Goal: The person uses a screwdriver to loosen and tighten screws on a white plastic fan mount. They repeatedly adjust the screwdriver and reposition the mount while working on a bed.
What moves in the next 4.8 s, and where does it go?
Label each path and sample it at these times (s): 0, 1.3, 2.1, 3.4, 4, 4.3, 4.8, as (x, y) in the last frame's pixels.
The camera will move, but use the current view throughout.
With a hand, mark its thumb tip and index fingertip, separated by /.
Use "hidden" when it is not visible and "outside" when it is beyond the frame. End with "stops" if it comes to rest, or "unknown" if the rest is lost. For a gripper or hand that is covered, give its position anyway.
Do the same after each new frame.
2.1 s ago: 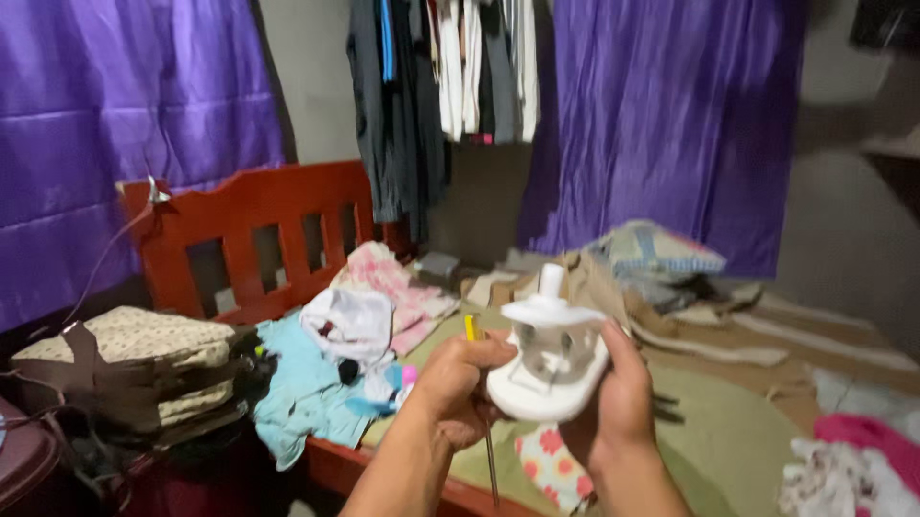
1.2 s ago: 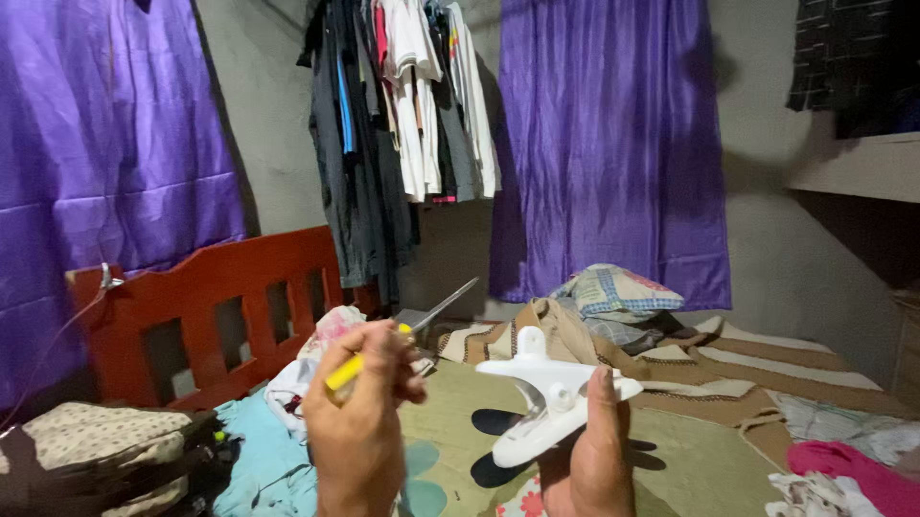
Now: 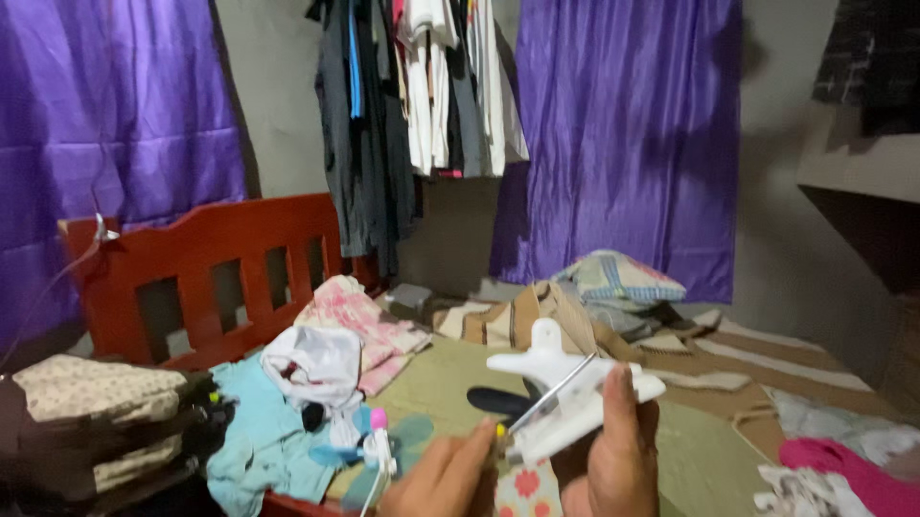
white plastic fan clip mount: (569, 388) (582, 391) (592, 385) (595, 402) (611, 395) stops
yellow-handled screwdriver: (517, 422) (509, 433) (505, 403) (519, 415) (524, 410) stops
left hand: (470, 467)/(488, 425) (462, 478)/(477, 434) (471, 428)/(458, 382) (486, 435)/(481, 428) (484, 440)/(481, 431) (488, 441)/(482, 430) (499, 437)/(487, 429)
right hand: (624, 371)/(609, 356) (675, 352)/(584, 341) (667, 354)/(585, 341) (669, 363)/(585, 342) (672, 381)/(593, 356) (668, 368)/(589, 345) (667, 371)/(584, 350)

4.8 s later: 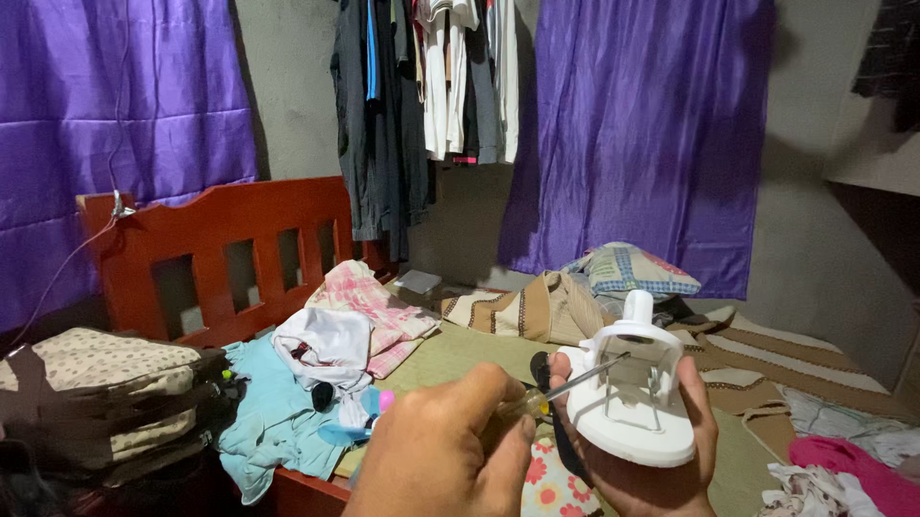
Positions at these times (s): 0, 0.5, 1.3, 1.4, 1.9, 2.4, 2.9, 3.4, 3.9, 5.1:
white plastic fan clip mount: (632, 385) (612, 356) (605, 343) (605, 343) (605, 351) (596, 365) (599, 374) (598, 375) (593, 379) (561, 425)
yellow-handled screwdriver: (548, 395) (547, 387) (537, 381) (538, 379) (536, 383) (506, 403) (514, 410) (504, 412) (514, 420) (504, 494)
left hand: (520, 425)/(508, 416) (520, 425)/(514, 410) (515, 420)/(509, 390) (512, 422)/(506, 390) (508, 423)/(505, 395) (471, 440)/(461, 411) (494, 440)/(486, 411) (490, 437)/(482, 419) (493, 448)/(486, 429) (493, 512)/(481, 513)
right hand: (688, 366)/(602, 341) (680, 361)/(601, 341) (686, 347)/(599, 340) (687, 346)/(596, 339) (688, 356)/(599, 345) (652, 346)/(642, 337) (625, 353)/(667, 328) (645, 348)/(669, 324) (629, 357)/(657, 328) (546, 429)/(600, 386)

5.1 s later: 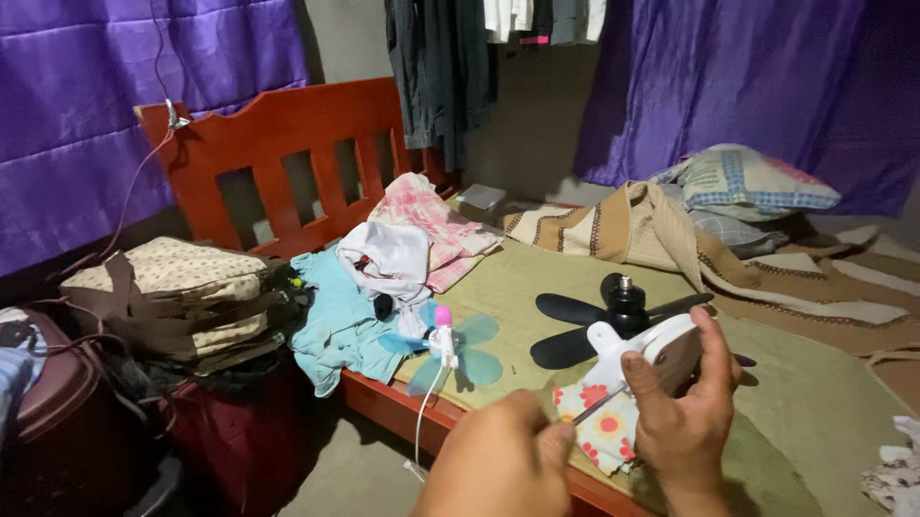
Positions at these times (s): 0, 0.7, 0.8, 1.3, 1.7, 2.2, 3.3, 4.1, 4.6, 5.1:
white plastic fan clip mount: (647, 353) (628, 338) (627, 332) (599, 326) (596, 324) (596, 324) (600, 322) (588, 313) (589, 308) (597, 308)
yellow-handled screwdriver: (578, 419) (554, 406) (548, 384) (522, 374) (527, 379) (519, 374) (518, 370) (508, 352) (513, 352) (533, 360)
left hand: (565, 437)/(551, 435) (539, 416)/(519, 400) (527, 413)/(520, 386) (507, 383)/(494, 371) (528, 396)/(496, 395) (515, 381)/(483, 407) (521, 386)/(480, 373) (491, 372)/(481, 364) (500, 366)/(480, 363) (526, 377)/(504, 378)
right hand: (628, 357)/(701, 315) (610, 338)/(689, 303) (605, 327)/(687, 294) (570, 332)/(643, 290) (580, 329)/(651, 291) (579, 328)/(650, 289) (583, 325)/(658, 291) (573, 319)/(639, 284) (575, 311)/(635, 278) (585, 316)/(651, 284)

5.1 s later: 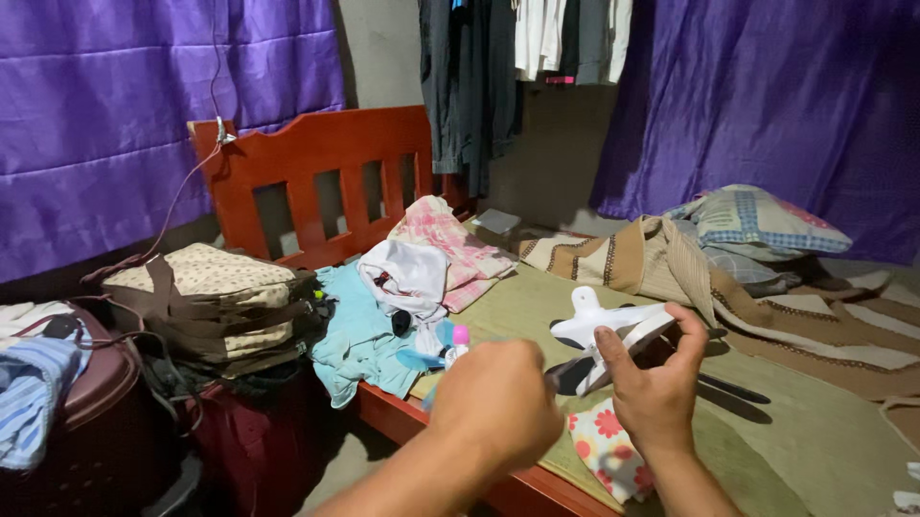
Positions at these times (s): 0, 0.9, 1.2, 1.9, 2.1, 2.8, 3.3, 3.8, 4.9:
white plastic fan clip mount: (612, 329) (619, 327) (618, 327) (618, 320) (613, 318) (600, 354) (593, 361) (599, 375) (603, 326)
yellow-handled screwdriver: (552, 376) (547, 365) (546, 367) (546, 360) (540, 364) (575, 334) (576, 347) (506, 319) (488, 290)
left hand: (545, 392)/(524, 393) (534, 377)/(513, 380) (524, 376)/(519, 367) (535, 364)/(518, 387) (525, 376)/(517, 372) (564, 370)/(559, 355) (562, 380)/(545, 379) (526, 345)/(527, 358) (503, 310)/(502, 320)
right hand: (602, 336)/(665, 308) (612, 327)/(676, 306) (612, 325)/(675, 304) (614, 321)/(675, 297) (608, 320)/(672, 295) (621, 339)/(647, 337) (598, 348)/(622, 342) (641, 351)/(625, 363) (660, 288)/(606, 283)

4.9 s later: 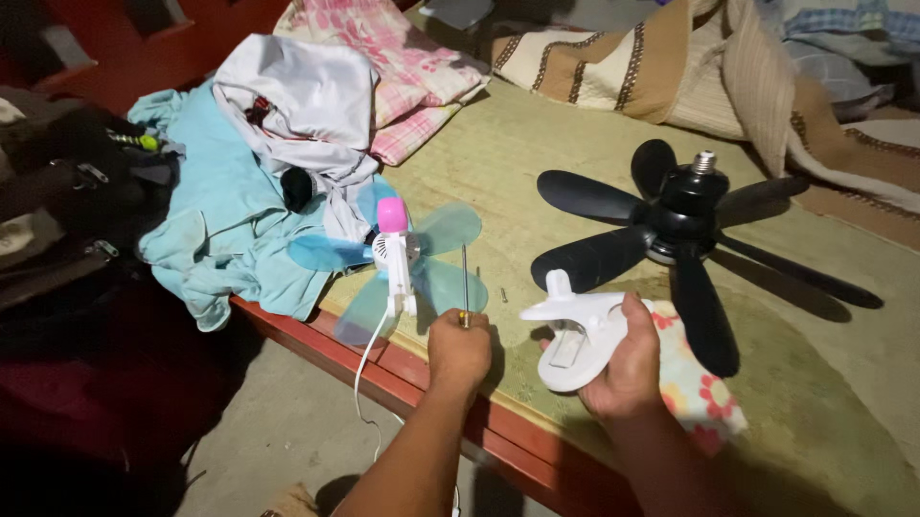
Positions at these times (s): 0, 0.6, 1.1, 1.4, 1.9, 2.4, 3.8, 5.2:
white plastic fan clip mount: (579, 332) (585, 325) (600, 314) (605, 317) (635, 248) (643, 222) (567, 242) (577, 240)
yellow-handled screwdriver: (466, 297) (462, 308) (511, 279) (545, 277) (558, 264) (598, 266) (529, 166) (540, 289)
left hand: (481, 317)/(480, 327) (481, 321)/(475, 327) (528, 304)/(532, 309) (558, 307)/(565, 324) (568, 301)/(562, 280) (596, 309)/(590, 284) (547, 209)/(535, 196) (551, 302)/(549, 271)
right hand: (634, 292)/(582, 288) (646, 289)/(601, 283) (665, 276)/(596, 266) (677, 269)/(594, 262) (708, 217)/(618, 213) (702, 219)/(636, 207) (598, 246)/(583, 224) (650, 242)/(627, 238)

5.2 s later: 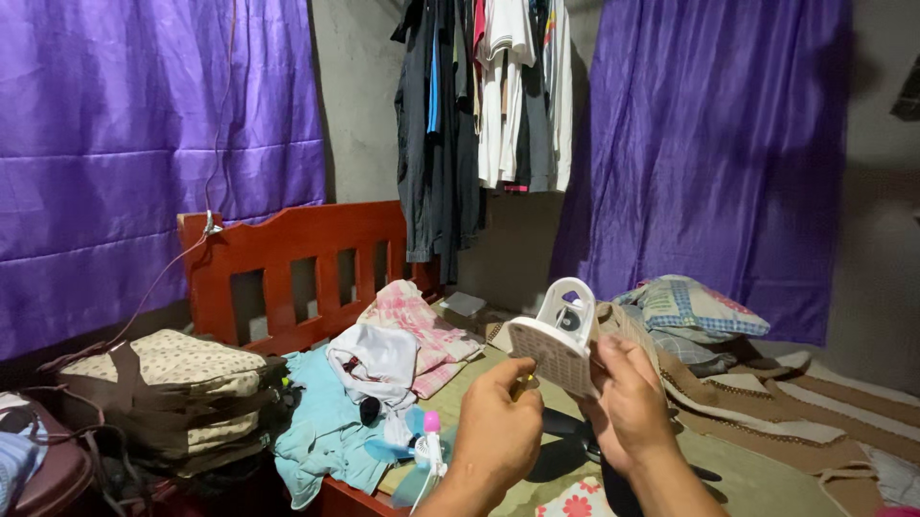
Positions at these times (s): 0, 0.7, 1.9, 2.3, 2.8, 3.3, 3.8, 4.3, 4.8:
white plastic fan clip mount: (553, 337) (573, 347) (568, 349) (562, 362) (562, 357) (559, 364) (570, 363) (560, 371) (594, 395)
yellow-handled screwdriver: (523, 381) (543, 388) (531, 392) (518, 408) (525, 400) (518, 403) (492, 423) (461, 337) (511, 396)
left hand: (532, 392)/(530, 365) (535, 413)/(537, 385) (529, 414)/(524, 396) (524, 416)/(505, 403) (528, 412)/(515, 416) (519, 416)/(504, 414) (500, 437)/(482, 435) (479, 379)/(490, 385) (529, 372)/(583, 384)
right hand: (611, 342)/(594, 337) (585, 351)/(569, 360) (624, 345)/(613, 305) (614, 338)/(597, 309) (610, 337)/(597, 312) (595, 363)/(609, 315) (590, 366)/(605, 320) (578, 398)/(605, 326) (629, 398)/(618, 346)

